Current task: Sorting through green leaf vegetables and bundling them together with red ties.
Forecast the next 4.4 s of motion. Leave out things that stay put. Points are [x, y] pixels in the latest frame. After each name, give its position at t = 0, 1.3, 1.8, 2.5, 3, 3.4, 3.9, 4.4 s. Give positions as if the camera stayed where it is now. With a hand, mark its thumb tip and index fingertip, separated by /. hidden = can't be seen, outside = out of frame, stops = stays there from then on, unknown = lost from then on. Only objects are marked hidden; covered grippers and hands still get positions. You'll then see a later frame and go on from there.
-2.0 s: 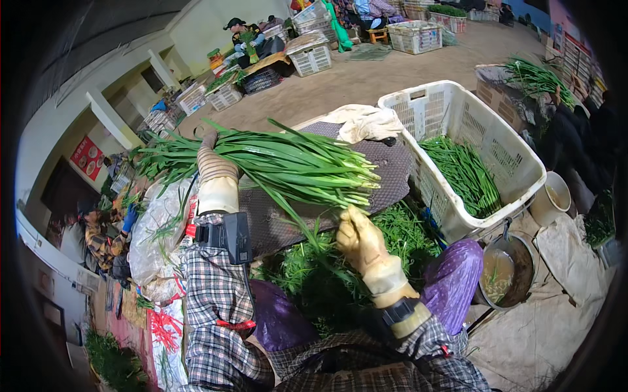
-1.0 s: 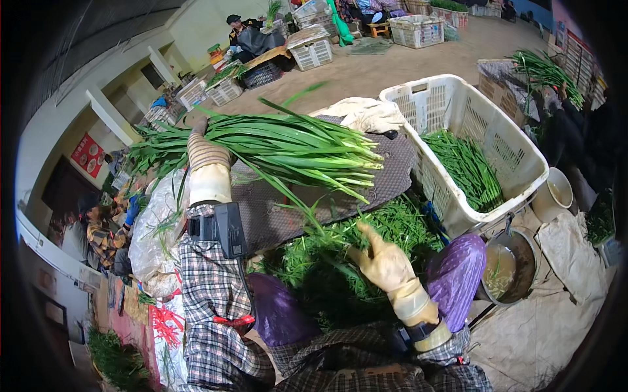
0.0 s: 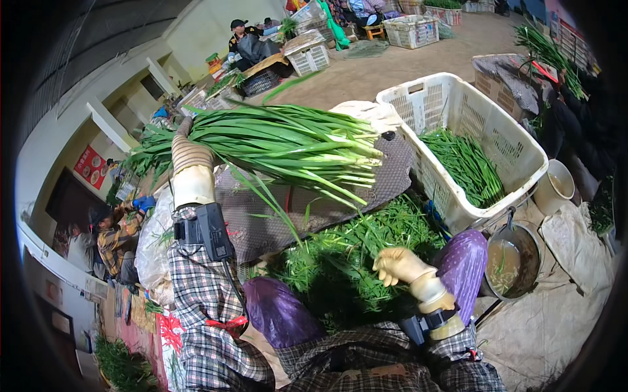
bunch of green garlic chives: [263, 142] [261, 177] [249, 189] [234, 227] [217, 243] [232, 250] [244, 192] [248, 149]
left hand: [189, 115]/[201, 119] [193, 146]/[205, 143] [182, 156]/[193, 155] [142, 206]/[150, 191] [126, 240]/[127, 224] [136, 227]/[144, 202] [180, 158]/[191, 156] [208, 111]/[222, 115]
right hand: [378, 264]/[373, 267] [380, 265]/[374, 264] [351, 255]/[345, 254] [333, 205]/[342, 156] [372, 233]/[370, 225] [332, 187]/[307, 198] [348, 244]/[339, 246] [317, 255]/[318, 246]

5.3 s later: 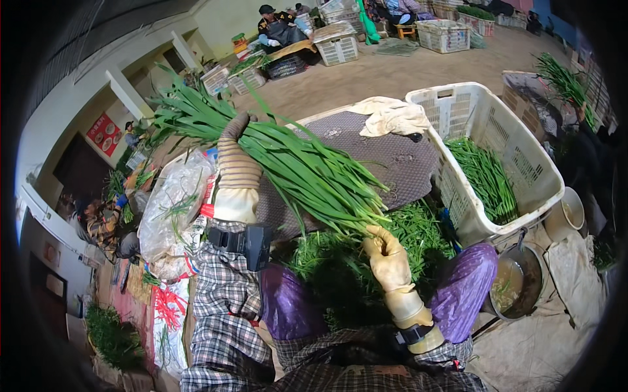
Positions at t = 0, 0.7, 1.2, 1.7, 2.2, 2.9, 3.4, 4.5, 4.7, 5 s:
bunch of green garlic chives: [277, 157] [295, 168] [269, 148] [276, 248] [304, 281] [309, 276] [259, 276] [311, 183] [304, 184] [301, 185]
red tie strip: hidden hidden hidden hidden hidden hidden hidden [335, 166] [333, 181] [333, 181]
left hand: [239, 116]/[245, 120] [259, 117]/[266, 126] [230, 116]/[238, 116] [267, 263]/[283, 241] [260, 247]/[266, 235] [332, 276]/[321, 237] [246, 262]/[264, 258] [333, 189]/[332, 160] [328, 193]/[326, 155] [326, 192]/[323, 156]
right hand: [366, 242]/[369, 231] [377, 223]/[380, 218] [360, 281]/[370, 260] [367, 226]/[330, 229] [356, 247]/[340, 243] [322, 241]/[321, 232] [260, 233]/[257, 220] [356, 201]/[357, 202] [342, 189]/[342, 182] [365, 157]/[371, 145]

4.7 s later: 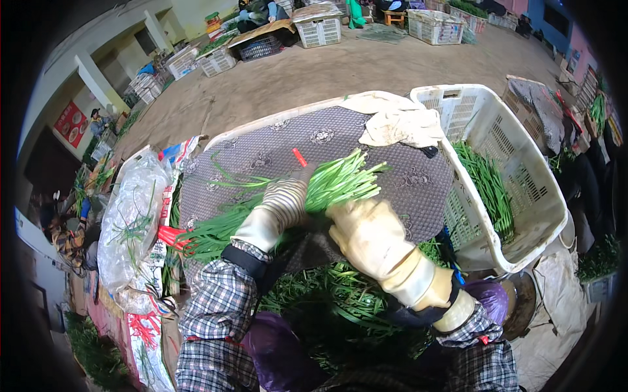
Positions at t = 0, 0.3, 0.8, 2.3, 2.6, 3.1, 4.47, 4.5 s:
bunch of green garlic chives: [285, 208] [280, 211] [278, 209] [279, 221] [278, 218] [277, 217] [279, 213] [285, 213]
few loose chive stalks: [243, 183] [243, 183] [243, 183] [251, 181] [253, 169] [271, 177] [278, 179] [278, 179]
left hand: [317, 221]/[313, 165] [315, 221]/[310, 169] [309, 217]/[320, 171] [336, 216]/[321, 180] [342, 218]/[311, 174] [344, 217]/[308, 166] [349, 216]/[324, 175] [350, 215]/[326, 174]
right hand: [342, 226]/[343, 217] [371, 175]/[378, 156] [342, 176]/[345, 142] [295, 175]/[296, 170] [308, 150]/[303, 146] [347, 154]/[343, 152] [356, 157]/[357, 157] [361, 156]/[363, 155]

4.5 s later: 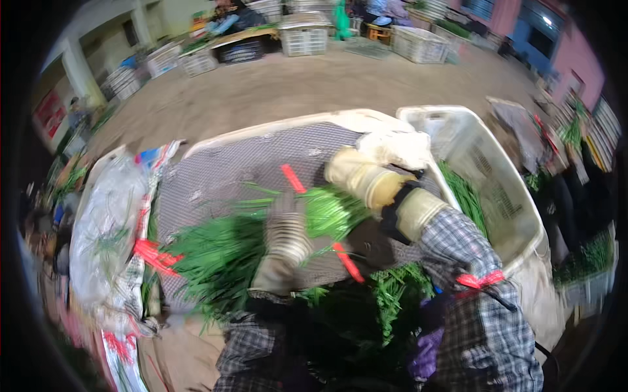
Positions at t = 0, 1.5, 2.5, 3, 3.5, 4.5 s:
bunch of green garlic chives: [263, 237] hidden hidden hidden hidden [297, 278]
bunch of green garlic chives: hidden [418, 188] [418, 188] [412, 186] [408, 190] [477, 312]
right hand: [338, 178]/[339, 177] [461, 200]/[466, 196] [415, 186]/[420, 193] [404, 195]/[410, 174] [402, 190]/[410, 182] [416, 325]/[439, 269]

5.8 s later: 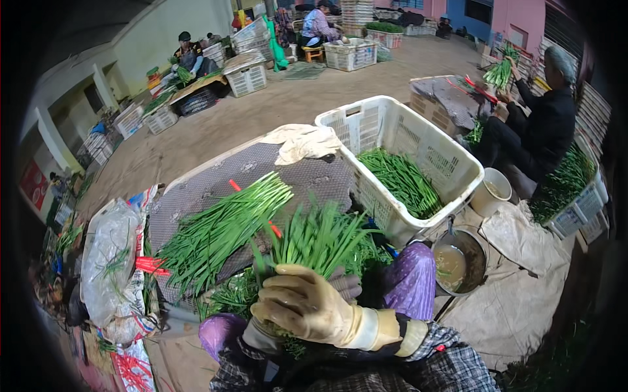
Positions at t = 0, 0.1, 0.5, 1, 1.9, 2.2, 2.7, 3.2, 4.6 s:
bunch of green garlic chives: [314, 253] [303, 232] [317, 238] [300, 253] [309, 249] [304, 243] [316, 247] [312, 250] [292, 255]
left hand: [303, 293]/[317, 283] [291, 279]/[306, 270] [309, 275]/[323, 275] [294, 309]/[308, 298] [314, 303]/[326, 299] [319, 295]/[327, 290] [319, 314]/[299, 287] [314, 303]/[326, 298] [314, 320]/[309, 299]
right hand: [271, 313]/[259, 304] [267, 313]/[255, 295] [316, 302]/[312, 288] [339, 291]/[334, 281] [311, 293]/[325, 297] [343, 282]/[339, 271] [305, 288]/[308, 276] [310, 286]/[310, 277] [295, 257]/[288, 254]

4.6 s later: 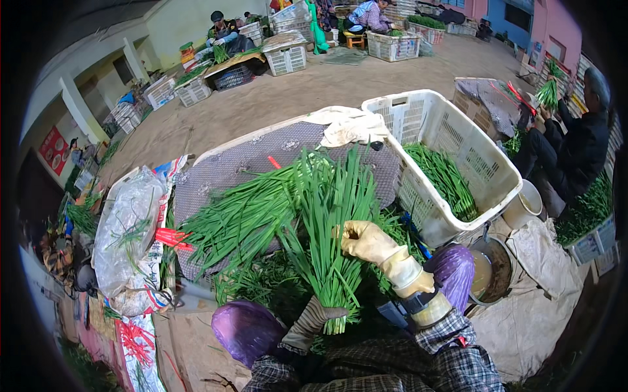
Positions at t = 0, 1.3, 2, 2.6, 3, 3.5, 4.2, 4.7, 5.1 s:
bunch of green garlic chives: [336, 240] [327, 237] [323, 237] [321, 236] [322, 235] [325, 234] [323, 235] [323, 237] [328, 238]
right hand: [343, 243]/[335, 240] [333, 231]/[342, 228] [363, 199]/[368, 201] [386, 173]/[396, 164] [339, 190]/[341, 185] [346, 209]/[351, 205] [377, 177]/[376, 177] [334, 170]/[322, 154] [340, 216]/[344, 206]

